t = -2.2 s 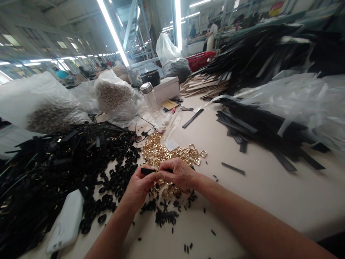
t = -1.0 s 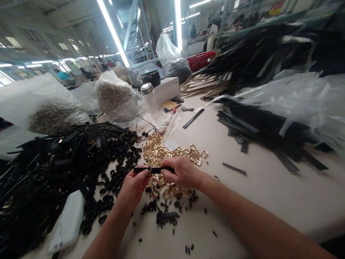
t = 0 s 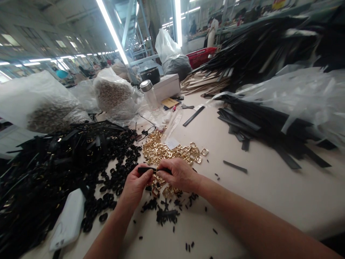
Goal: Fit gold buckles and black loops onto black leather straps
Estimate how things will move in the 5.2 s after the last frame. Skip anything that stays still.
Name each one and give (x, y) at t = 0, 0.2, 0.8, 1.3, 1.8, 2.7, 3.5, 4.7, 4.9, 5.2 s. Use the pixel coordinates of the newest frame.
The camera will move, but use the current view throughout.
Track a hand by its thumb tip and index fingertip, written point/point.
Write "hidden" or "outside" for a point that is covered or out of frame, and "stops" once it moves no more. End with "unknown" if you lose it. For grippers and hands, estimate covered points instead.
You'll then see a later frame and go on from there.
black leather strap: (160, 170) (161, 170) (163, 169) (161, 174) (157, 160) (153, 145) stops
left hand: (152, 170)/(149, 171) (155, 170)/(152, 171) (153, 173)/(155, 168) (156, 176)/(155, 173) (154, 170)/(153, 170) (159, 171)/(162, 170) (134, 158)/(137, 158) (128, 169)/(127, 169) (102, 165)/(106, 169) (93, 170)/(99, 166)
right hand: (159, 174)/(159, 175) (160, 173)/(160, 175) (161, 169)/(166, 172) (159, 168)/(169, 174) (158, 166)/(166, 169) (156, 165)/(153, 165) (161, 161)/(162, 166) stops

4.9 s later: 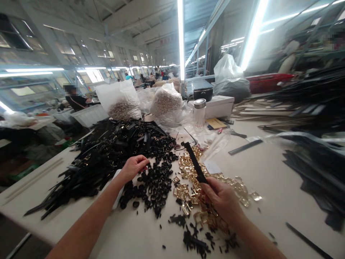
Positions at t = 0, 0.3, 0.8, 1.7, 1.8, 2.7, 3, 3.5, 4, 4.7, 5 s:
black leather strap: (196, 163) (196, 163) (195, 163) (195, 164) (196, 164) (192, 167) (192, 168) (191, 170) (188, 170) (189, 175) (187, 176)
small black loop: hidden hidden hidden hidden hidden (187, 183) (190, 188) (191, 186) (187, 185) (193, 186) (193, 191)
left hand: (149, 160)/(149, 164) (138, 160)/(143, 159) (140, 166)/(146, 165) (159, 168)/(163, 168) (161, 167)/(163, 167) (187, 183)/(184, 185) (190, 189)/(187, 184) (194, 192)/(191, 188) (189, 185)/(185, 183) (191, 186)/(191, 183) (192, 190)/(191, 192)
right hand: (201, 183)/(202, 189) (201, 183)/(201, 188) (202, 183)/(203, 189) (202, 184)/(203, 190) (202, 184)/(202, 190) (198, 188)/(199, 193) (197, 189)/(199, 195) (196, 189)/(197, 195) (196, 189)/(198, 196) (194, 191)/(197, 196) (193, 195)/(198, 200)

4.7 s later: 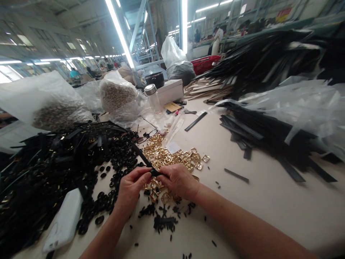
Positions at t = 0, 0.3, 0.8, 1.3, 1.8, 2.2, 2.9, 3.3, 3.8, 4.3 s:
black leather strap: (148, 164) (147, 166) (149, 165) (147, 163) (147, 163) (144, 167) (140, 171) (144, 168) (142, 170) (120, 162)
left hand: (151, 174)/(151, 170) (153, 177)/(154, 178) (152, 176)/(152, 175) (154, 177)/(152, 174) (156, 179)/(157, 177) (144, 169)/(144, 169) (151, 173)/(151, 169) (150, 171)/(155, 170) (153, 173)/(156, 170) (125, 163)/(132, 162)
right hand: (157, 176)/(161, 180) (156, 180)/(163, 182) (158, 178)/(162, 182) (157, 176)/(160, 182) (157, 182)/(158, 182) (158, 177)/(161, 181) (159, 175)/(162, 181) (156, 178)/(158, 184) (156, 176)/(159, 183) (164, 167)/(163, 164)

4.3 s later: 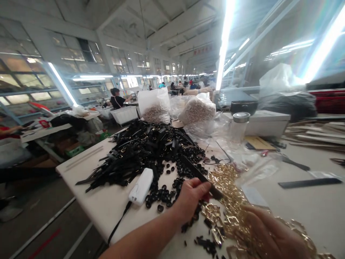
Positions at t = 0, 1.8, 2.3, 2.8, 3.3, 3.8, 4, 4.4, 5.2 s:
black leather strap: (310, 183) (310, 183) (318, 201) (314, 182) (256, 212) (255, 216) (265, 238) (268, 251) (275, 248)
right hand: (246, 216)/(241, 210) (303, 196)/(295, 186) (296, 194)/(298, 188) (317, 184)/(314, 182) (283, 219)/(279, 220) (274, 220)/(273, 202) (237, 231)/(235, 221) (240, 234)/(240, 231) (251, 234)/(253, 238)

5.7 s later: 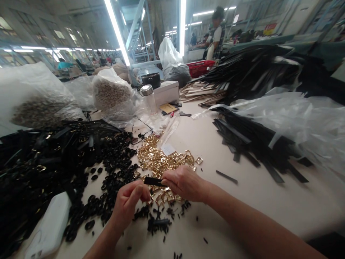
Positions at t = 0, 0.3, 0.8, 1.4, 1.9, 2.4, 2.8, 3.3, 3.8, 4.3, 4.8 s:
black leather strap: (168, 183) (169, 188) (169, 189) (171, 189) (173, 187) (173, 187) (172, 186) (173, 185) (174, 179) (173, 184) (173, 186)
left hand: (142, 186)/(146, 202) (143, 183)/(145, 202) (144, 184)/(146, 202) (146, 186)/(148, 204) (155, 201)/(154, 223) (157, 203)/(156, 223) (155, 202)/(155, 223) (156, 198)/(158, 213) (154, 201)/(156, 199) (157, 209)/(163, 210) (158, 212)/(164, 213)
right hand: (161, 181)/(170, 186) (161, 184)/(170, 192) (162, 186)/(173, 195) (162, 198)/(164, 192) (166, 198)/(167, 193) (165, 200)/(168, 193) (166, 197)/(168, 192) (165, 194)/(169, 189) (163, 183)/(166, 184) (163, 182)/(163, 179) (163, 183)/(163, 180)

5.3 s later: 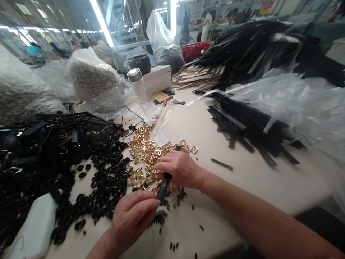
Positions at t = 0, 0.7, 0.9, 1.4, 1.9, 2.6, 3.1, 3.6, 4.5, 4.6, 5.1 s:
black leather strap: (167, 178) (167, 179) (167, 180) (167, 181) (169, 174) (166, 172) (169, 172) (173, 167) (174, 167) (174, 167) (168, 171)
small black loop: hidden hidden hidden hidden hidden hidden hidden hidden hidden (102, 172) (141, 175)
left hand: (153, 205)/(158, 206) (163, 219)/(170, 219) (164, 220)/(171, 220) (164, 225)/(172, 224) (154, 211)/(163, 211) (145, 181)/(142, 181) (146, 181)/(144, 179) (115, 168)/(116, 166) (107, 171)/(110, 170) (107, 169)/(109, 169) (139, 177)/(138, 178)
right hand: (157, 175)/(158, 172) (154, 181)/(151, 161) (154, 183)/(150, 161) (153, 186)/(149, 163) (157, 168)/(151, 163) (150, 186)/(150, 178) (151, 184)/(154, 181) (155, 174)/(162, 176) (154, 173)/(160, 174) (154, 173)/(159, 174) (150, 177)/(153, 177)

